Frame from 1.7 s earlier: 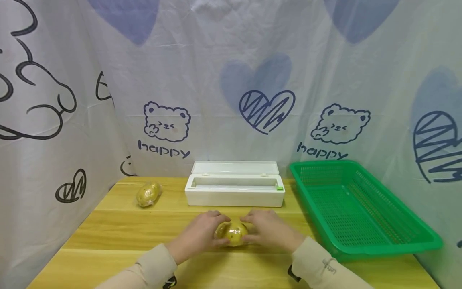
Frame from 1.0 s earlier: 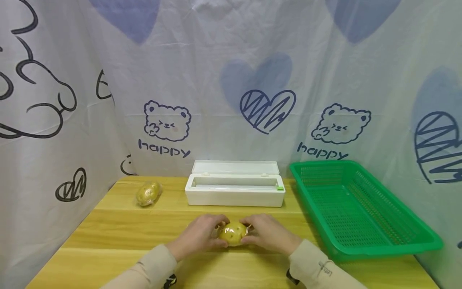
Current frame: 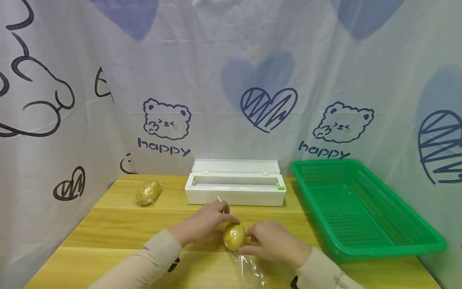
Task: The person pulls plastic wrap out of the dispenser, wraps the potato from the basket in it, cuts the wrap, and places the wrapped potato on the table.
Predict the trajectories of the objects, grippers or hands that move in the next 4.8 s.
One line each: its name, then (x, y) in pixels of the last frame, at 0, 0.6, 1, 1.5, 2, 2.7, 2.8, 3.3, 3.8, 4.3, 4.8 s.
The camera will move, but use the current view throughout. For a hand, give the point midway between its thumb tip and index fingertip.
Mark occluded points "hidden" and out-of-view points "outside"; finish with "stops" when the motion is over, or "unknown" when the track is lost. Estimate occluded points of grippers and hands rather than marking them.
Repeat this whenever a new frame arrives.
left hand: (231, 224) (228, 221) (220, 258) (217, 282) (219, 285) (220, 279) (220, 278) (222, 271) (223, 264) (224, 256) (224, 233)
right hand: (244, 243) (242, 248) (245, 268) (241, 282) (241, 281) (239, 271) (240, 269) (240, 264) (240, 256) (240, 248) (239, 228)

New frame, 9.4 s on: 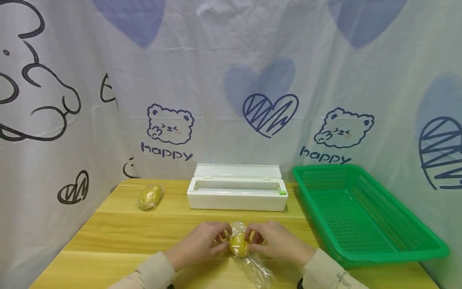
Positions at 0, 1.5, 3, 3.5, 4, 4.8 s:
left hand: (229, 236) (231, 274) (230, 236) (230, 231) (231, 228) (232, 233)
right hand: (244, 240) (246, 273) (243, 234) (242, 229) (242, 227) (239, 233)

